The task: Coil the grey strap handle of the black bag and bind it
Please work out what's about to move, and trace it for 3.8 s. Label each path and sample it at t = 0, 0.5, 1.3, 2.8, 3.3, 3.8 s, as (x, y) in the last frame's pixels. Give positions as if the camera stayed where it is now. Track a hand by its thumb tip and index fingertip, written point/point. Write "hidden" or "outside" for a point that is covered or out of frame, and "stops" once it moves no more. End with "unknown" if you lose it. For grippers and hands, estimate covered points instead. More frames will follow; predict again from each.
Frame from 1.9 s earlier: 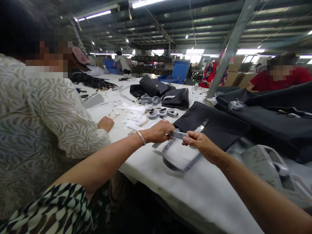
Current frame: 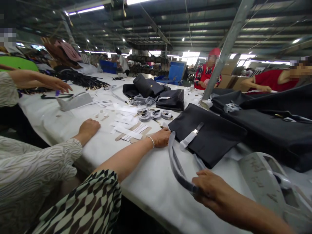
black bag with grey wrapped handles: (207, 133) (207, 133) (205, 133) (208, 140) (210, 142) (211, 144)
left hand: (170, 143)/(170, 142) (169, 172)/(177, 159) (168, 177)/(165, 176) (172, 200)/(170, 192) (171, 198)/(167, 192) (187, 219)/(177, 199)
right hand: (197, 192)/(199, 198) (197, 195)/(191, 201) (196, 178)/(186, 177) (186, 194)/(182, 198) unknown

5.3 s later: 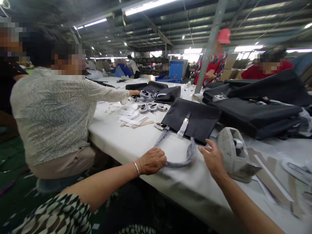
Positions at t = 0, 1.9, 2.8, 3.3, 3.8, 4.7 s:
black bag with grey wrapped handles: (191, 120) (177, 118) (179, 115) stops
coiled grey strap: (162, 107) (158, 103) (177, 143) (176, 145) (175, 144) (172, 144)
left hand: (166, 164)/(162, 162) (169, 159)/(165, 154) (167, 157)/(163, 155) (166, 154)/(163, 153) (167, 149)/(172, 148) (167, 146)/(166, 143)
right hand: (198, 145)/(203, 140) (159, 99)/(159, 103) (186, 148)/(179, 146) (180, 145)/(176, 146) unknown

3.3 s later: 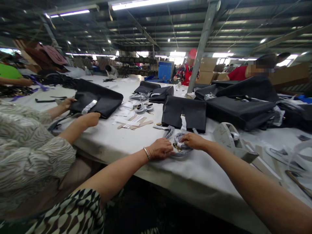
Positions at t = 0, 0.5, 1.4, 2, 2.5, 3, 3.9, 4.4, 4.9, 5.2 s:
black bag with grey wrapped handles: (184, 114) (185, 114) (184, 114) (183, 114) (183, 113) (187, 114) (191, 119) (193, 118) (190, 117) (186, 120)
coiled grey strap: (180, 143) (180, 143) (176, 143) (171, 145) (178, 148) (182, 151) (184, 149) (187, 150) (185, 149) (182, 150)
brown and white paper strip: hidden hidden hidden hidden hidden hidden hidden hidden (258, 164) (194, 175)
left hand: (174, 153)/(170, 153) (172, 148)/(177, 146) (171, 145)/(170, 142) (167, 144)/(169, 142) (175, 157)/(176, 153) (176, 160)/(176, 156) (175, 159)/(177, 153) (179, 159)/(179, 154) (180, 160)/(179, 155) (180, 161)/(178, 155)

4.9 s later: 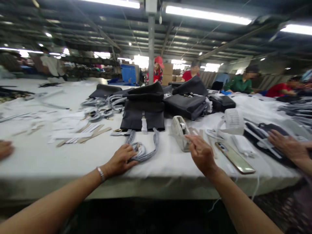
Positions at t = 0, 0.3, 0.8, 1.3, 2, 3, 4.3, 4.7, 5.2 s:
black bag with grey wrapped handles: (143, 117) (139, 120) (135, 121) (137, 119) stops
coiled grey strap: (138, 150) (137, 151) (121, 149) (124, 144) (129, 146) (136, 151) stops
brown and white paper strip: (191, 144) (151, 173) (154, 170) (141, 157) (139, 163) (139, 172) (135, 169) (133, 167) (127, 162)
left hand: (137, 162)/(137, 157) (137, 164)/(136, 157) (126, 147)/(126, 151) (123, 143)/(124, 146) (128, 149)/(129, 141) (136, 165)/(136, 160) (135, 162)/(134, 156) (136, 164)/(134, 155) (134, 161)/(134, 158)
right hand: (190, 144)/(182, 138) (156, 169)/(157, 169) (160, 170)/(159, 170) (141, 154)/(139, 153) (133, 153)/(134, 152) (146, 149)/(145, 150) (144, 162)/(144, 160) (136, 184)/(129, 174) (127, 173)/(125, 178)

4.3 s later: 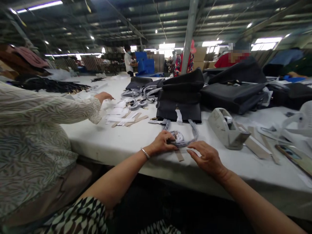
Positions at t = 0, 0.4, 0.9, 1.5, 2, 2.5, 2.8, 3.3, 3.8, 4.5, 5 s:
brown and white paper strip: (178, 154) (175, 152) (170, 147) (169, 146) (170, 142) (172, 139) (172, 136) (172, 140) (175, 138) (176, 136) (172, 138)
left hand: (177, 149)/(175, 143) (177, 150)/(174, 142) (174, 147)/(174, 145) (175, 147)/(176, 142) (167, 144)/(177, 142) (170, 148)/(173, 143) (170, 147)/(175, 139) (170, 143)/(172, 137) (172, 144)/(174, 144) (174, 149)/(175, 145) (174, 147)/(171, 145)
right hand: (188, 150)/(186, 148) (178, 167)/(173, 158) (170, 156)/(169, 160) (171, 152)/(166, 151) (172, 144)/(172, 146) (173, 143)/(174, 146) (173, 140)/(174, 137) (172, 142)/(175, 140) (172, 141)/(175, 138) (174, 135)/(178, 139) (172, 138)/(171, 140)

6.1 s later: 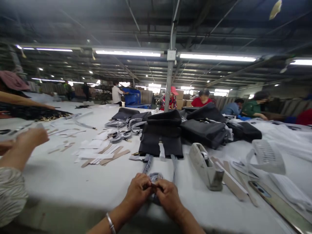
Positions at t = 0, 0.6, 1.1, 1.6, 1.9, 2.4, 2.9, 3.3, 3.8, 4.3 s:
black bag with grey wrapped handles: (161, 144) (161, 143) (160, 143) (161, 142) (159, 143) (157, 147) (156, 144) (158, 145) (157, 146) (154, 145)
brown and white paper strip: (154, 187) (151, 191) (150, 192) (149, 194) (149, 196) (149, 198) (148, 199) (151, 194) (153, 193) (151, 191)
left hand: (154, 186)/(148, 192) (153, 187)/(151, 192) (150, 188)/(151, 190) (151, 190)/(151, 193) (146, 193)/(150, 193) (146, 196)/(152, 192) (145, 200)/(152, 192) (150, 203)/(152, 192) stops
right hand: (157, 187)/(152, 190) (157, 196)/(151, 191) (158, 197)/(153, 192) (155, 197)/(150, 194) (158, 198)/(151, 198) (153, 197)/(149, 197) (151, 205)/(146, 199) (155, 199)/(149, 198) (154, 197)/(155, 188) (155, 196)/(152, 186)

